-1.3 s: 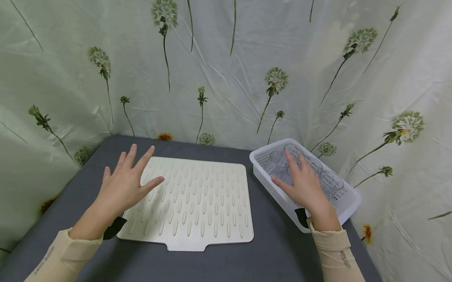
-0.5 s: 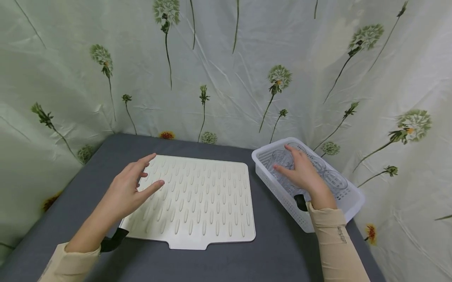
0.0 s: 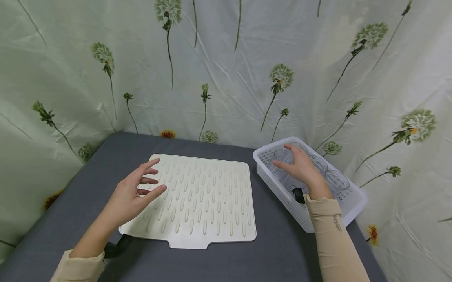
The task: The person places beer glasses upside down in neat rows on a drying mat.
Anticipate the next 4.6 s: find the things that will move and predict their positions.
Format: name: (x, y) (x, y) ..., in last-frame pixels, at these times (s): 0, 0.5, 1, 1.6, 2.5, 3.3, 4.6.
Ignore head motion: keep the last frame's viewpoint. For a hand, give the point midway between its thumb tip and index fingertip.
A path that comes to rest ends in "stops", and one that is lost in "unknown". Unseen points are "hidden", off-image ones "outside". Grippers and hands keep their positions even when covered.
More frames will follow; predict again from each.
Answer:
clear glass beer mug: (280, 164) (280, 164) (280, 164) (280, 164) (279, 160) (278, 155) (281, 153)
left hand: (160, 174) (165, 180) (169, 188) (170, 193) (170, 194) (171, 193) (188, 187)
right hand: (279, 153) (278, 154) (278, 155) (278, 156) (278, 153) (281, 148) (288, 144)

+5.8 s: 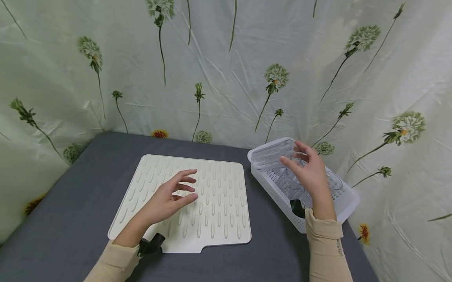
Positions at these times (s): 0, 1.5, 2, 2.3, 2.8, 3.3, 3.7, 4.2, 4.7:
clear glass beer mug: (273, 154) (246, 175) (235, 180) (231, 182) (226, 181) (219, 180) (213, 178) (202, 171) (191, 165)
left hand: (195, 185) (207, 177) (210, 177) (212, 180) (207, 176) (199, 175) (194, 173) (182, 167) (171, 160)
right hand: (287, 149) (266, 172) (255, 178) (250, 180) (245, 181) (236, 183) (233, 184) stops

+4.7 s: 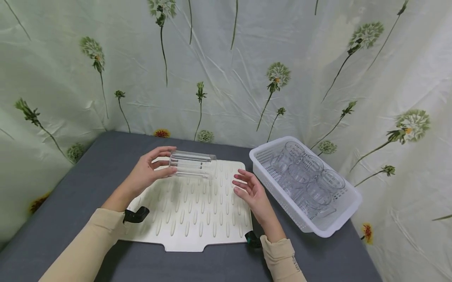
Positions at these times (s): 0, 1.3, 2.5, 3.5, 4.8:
clear glass beer mug: (193, 164) (176, 160) (164, 155) (154, 155) (154, 161)
left hand: (173, 159) (159, 153) (149, 148) (143, 149) (149, 156)
right hand: (234, 181) (249, 167) (269, 150) (283, 138) (291, 139)

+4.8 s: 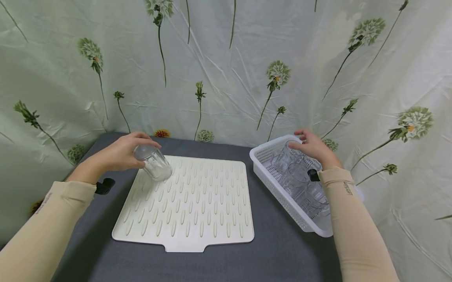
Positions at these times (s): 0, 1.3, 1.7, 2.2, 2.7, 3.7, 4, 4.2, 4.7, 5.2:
clear glass beer mug: (287, 157) (287, 157) (287, 157) (287, 157) (287, 157) (287, 155) (288, 154) (288, 152) (287, 148) (287, 143)
left hand: (149, 157) (148, 160) (148, 158) (151, 157) (148, 154) (146, 153) (145, 153) (143, 153) (138, 149) (135, 147)

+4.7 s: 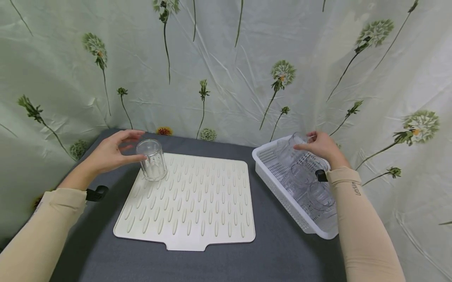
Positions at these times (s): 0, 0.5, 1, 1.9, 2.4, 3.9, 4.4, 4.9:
clear glass beer mug: (291, 149) (291, 144) (292, 142) (284, 146) (276, 152) (249, 167) (240, 175) (234, 179)
left hand: (142, 147) (139, 144) (139, 144) (145, 150) (153, 157) (174, 169) (190, 177) (199, 181)
right hand: (300, 141) (302, 135) (305, 133) (302, 136) (293, 142) (269, 162) (261, 171) (253, 176)

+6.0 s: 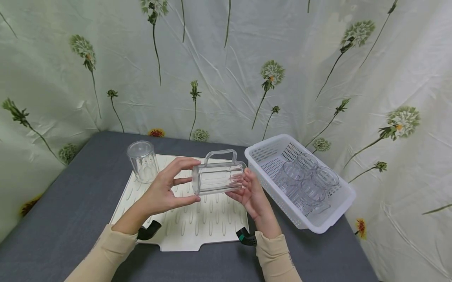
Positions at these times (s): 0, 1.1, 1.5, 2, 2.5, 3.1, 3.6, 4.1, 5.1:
clear glass beer mug: (219, 178) (213, 179) (211, 180) (208, 176) (205, 170) (201, 165) (198, 160) (196, 158) (192, 156)
left hand: (197, 182) (193, 184) (192, 183) (191, 178) (188, 171) (187, 165) (186, 159) (186, 156) (186, 152)
right hand: (237, 173) (230, 177) (228, 178) (227, 179) (229, 182) (236, 183) (242, 183) (249, 180) (263, 174)

